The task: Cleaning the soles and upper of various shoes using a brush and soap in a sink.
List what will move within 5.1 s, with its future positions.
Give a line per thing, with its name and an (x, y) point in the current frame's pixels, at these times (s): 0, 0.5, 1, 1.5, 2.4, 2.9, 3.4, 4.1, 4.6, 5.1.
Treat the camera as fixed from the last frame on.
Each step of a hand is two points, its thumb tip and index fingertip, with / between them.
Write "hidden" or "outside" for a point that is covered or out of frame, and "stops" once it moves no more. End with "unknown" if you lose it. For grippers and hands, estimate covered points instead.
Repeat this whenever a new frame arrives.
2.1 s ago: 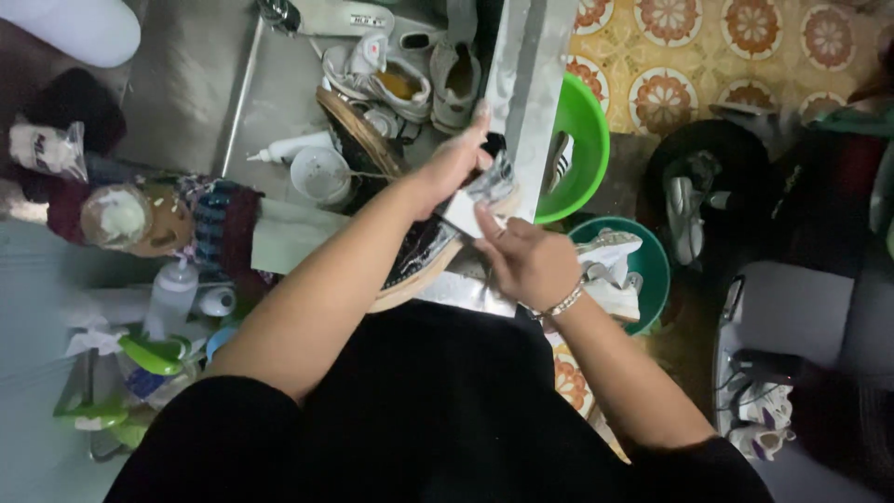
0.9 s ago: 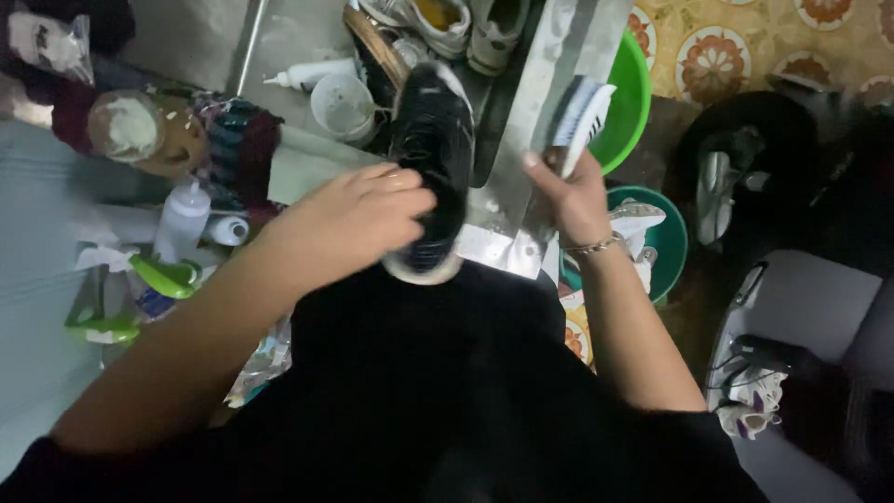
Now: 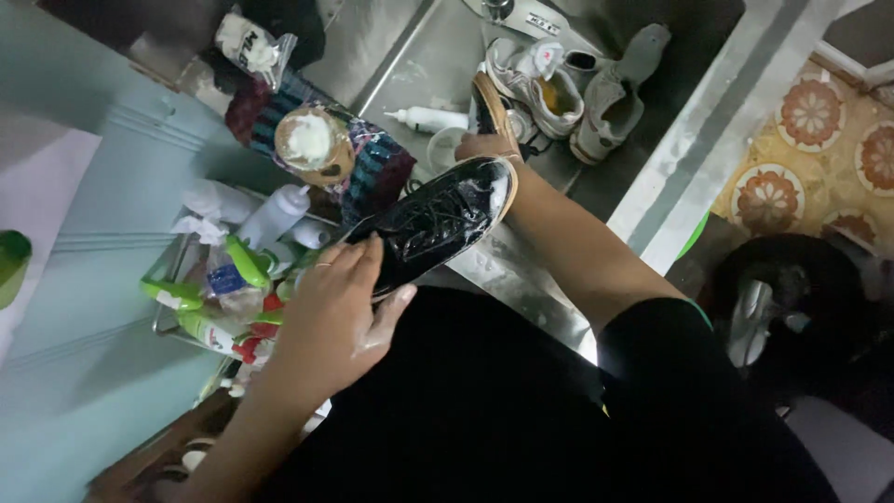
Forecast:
black sneaker with tan sole: (426, 224) (429, 212) (492, 223) (509, 229) (507, 226) (515, 214) (526, 225) (533, 226) (536, 244) (536, 224)
white scrub brush: (535, 163) (473, 133) (579, 192) (592, 192) (545, 224) (528, 254) (581, 211) (541, 251) (585, 225) (559, 236)
left hand: (402, 297)/(383, 244) (405, 230)/(418, 235) (470, 228)/(482, 226) (472, 224)/(493, 215) (462, 211)/(494, 207) (454, 194)/(503, 195) (462, 189)/(529, 195) (459, 192)/(542, 204) (456, 201)/(549, 226) (452, 227)/(509, 229)
right hand: (466, 165)/(468, 162) (493, 153)/(491, 140) (586, 235)/(601, 189) (578, 234)/(581, 212) (552, 249)/(559, 231) (544, 269)/(548, 244) (558, 263)/(565, 241) (555, 278)/(563, 258) (570, 271)/(571, 240) (580, 255)/(588, 220)

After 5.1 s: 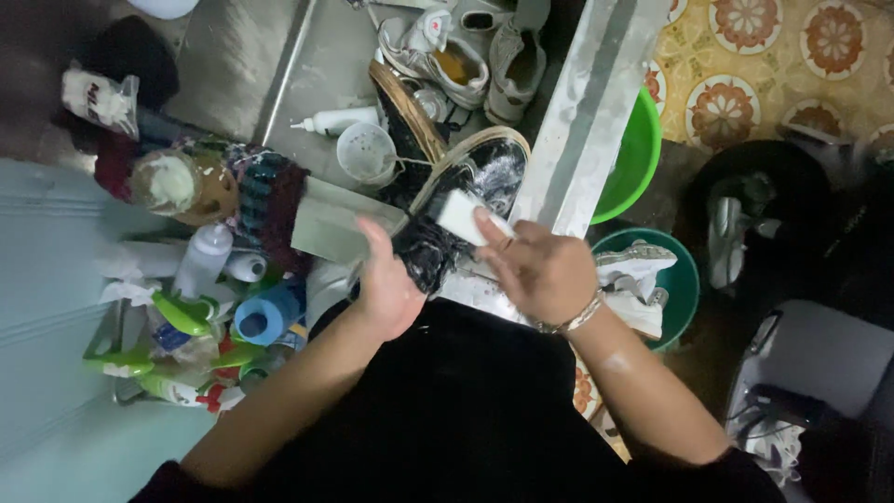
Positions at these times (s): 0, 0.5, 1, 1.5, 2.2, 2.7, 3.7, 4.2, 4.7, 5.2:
black sneaker with tan sole: (458, 210) (416, 217) (426, 232) (436, 231) (442, 230) (433, 228) (299, 220) (303, 232) (369, 214) (427, 225)
white scrub brush: (469, 219) (502, 183) (522, 191) (465, 270) (518, 205) (463, 262) hidden hidden (506, 103) (500, 195)
left hand: (367, 234)/(438, 220) (430, 275)/(435, 284) (469, 307)/(481, 277) (467, 322)/(482, 295) (478, 338)/(491, 307) (473, 330)/(487, 265) (198, 269)/(273, 219) (277, 276)/(272, 259) (418, 263)/(420, 241) (477, 303)/(485, 272)
right hand: (496, 234)/(493, 197) (506, 219)/(511, 219) (518, 238)/(514, 226) (501, 263)/(495, 250) (515, 250)/(521, 242) (496, 261)/(497, 239) (376, 155)/(382, 151) (377, 161)/(384, 155) (508, 156)/(503, 105) (502, 236)/(500, 200)

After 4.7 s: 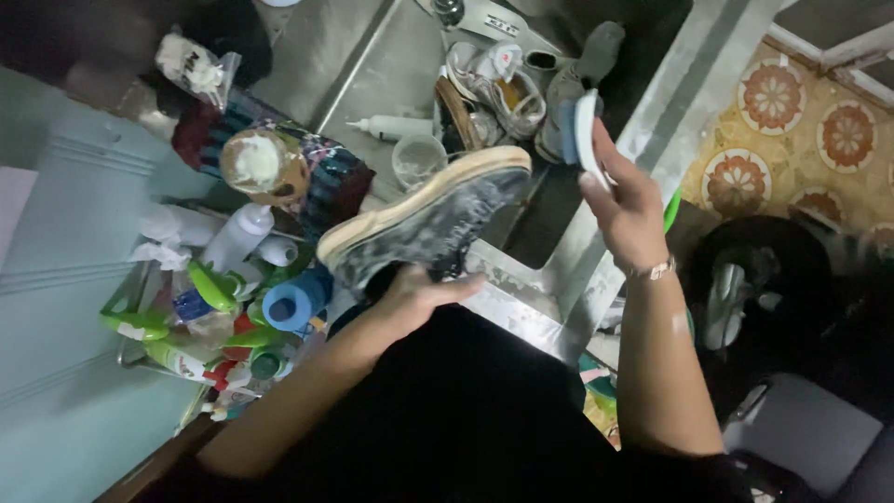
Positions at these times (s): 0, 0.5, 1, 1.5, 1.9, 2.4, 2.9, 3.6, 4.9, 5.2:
black sneaker with tan sole: (426, 217) (470, 235) (475, 232) (472, 240) (471, 234) (498, 207) (499, 225) (488, 234) (482, 236) (493, 236)
white scrub brush: (584, 137) (559, 222) (492, 276) (580, 204) (505, 265) (563, 222) (473, 281) (544, 192) (523, 226) (537, 222)
left hand: (467, 273)/(468, 252) (507, 320)/(516, 290) (501, 321)/(513, 282) (514, 329)/(516, 286) (501, 325)/(515, 280) (439, 246)/(484, 230) (397, 219)/(484, 219) (397, 220)/(477, 224) (412, 217)/(460, 216) (414, 205)/(475, 211)
right hand: (574, 187)/(580, 138) (553, 262)/(558, 227) (521, 292)/(527, 261) (564, 247)/(565, 239) (531, 284)/(536, 268) (547, 262)/(553, 241) (504, 293)/(515, 276) (539, 230)/(548, 191) (540, 249)/(545, 223) (553, 252)/(558, 234)

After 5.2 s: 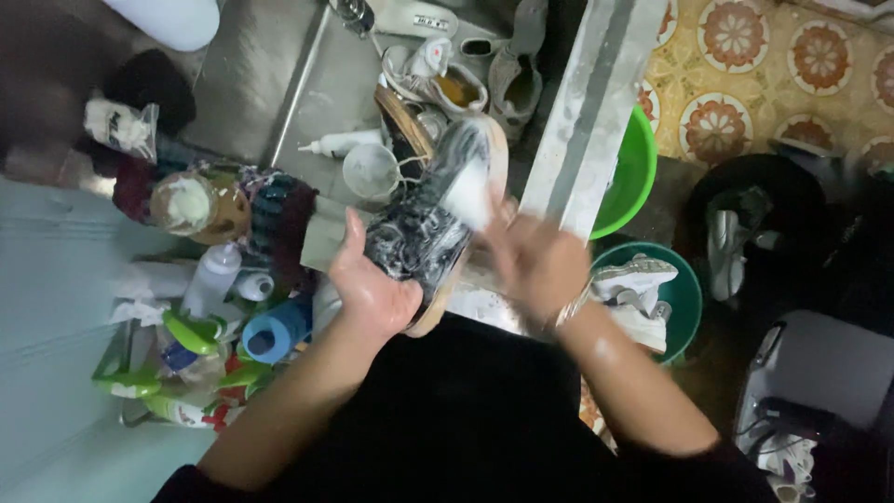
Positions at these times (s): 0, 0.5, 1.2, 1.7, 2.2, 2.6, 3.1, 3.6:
black sneaker with tan sole: (436, 221) (438, 204) (437, 209) (459, 208) (503, 193) (493, 195) (479, 229) (497, 155)
white scrub brush: (472, 198) (452, 232) (490, 248) (535, 227) (497, 258) (527, 245) (567, 186) hidden
left hand: (351, 206)/(414, 200) (362, 183)/(404, 168) (480, 293)/(470, 255) (486, 278)/(481, 215) (466, 287)/(479, 184) (433, 238)/(464, 179) (482, 288)/(490, 209) (483, 331)/(485, 283)
right hand: (494, 224)/(495, 206) (461, 271)/(459, 237) (505, 282)/(502, 250) (521, 278)/(527, 240) (524, 268)/(535, 229) (529, 266)/(534, 237) (557, 227)/(558, 206) (537, 217)/(502, 197)

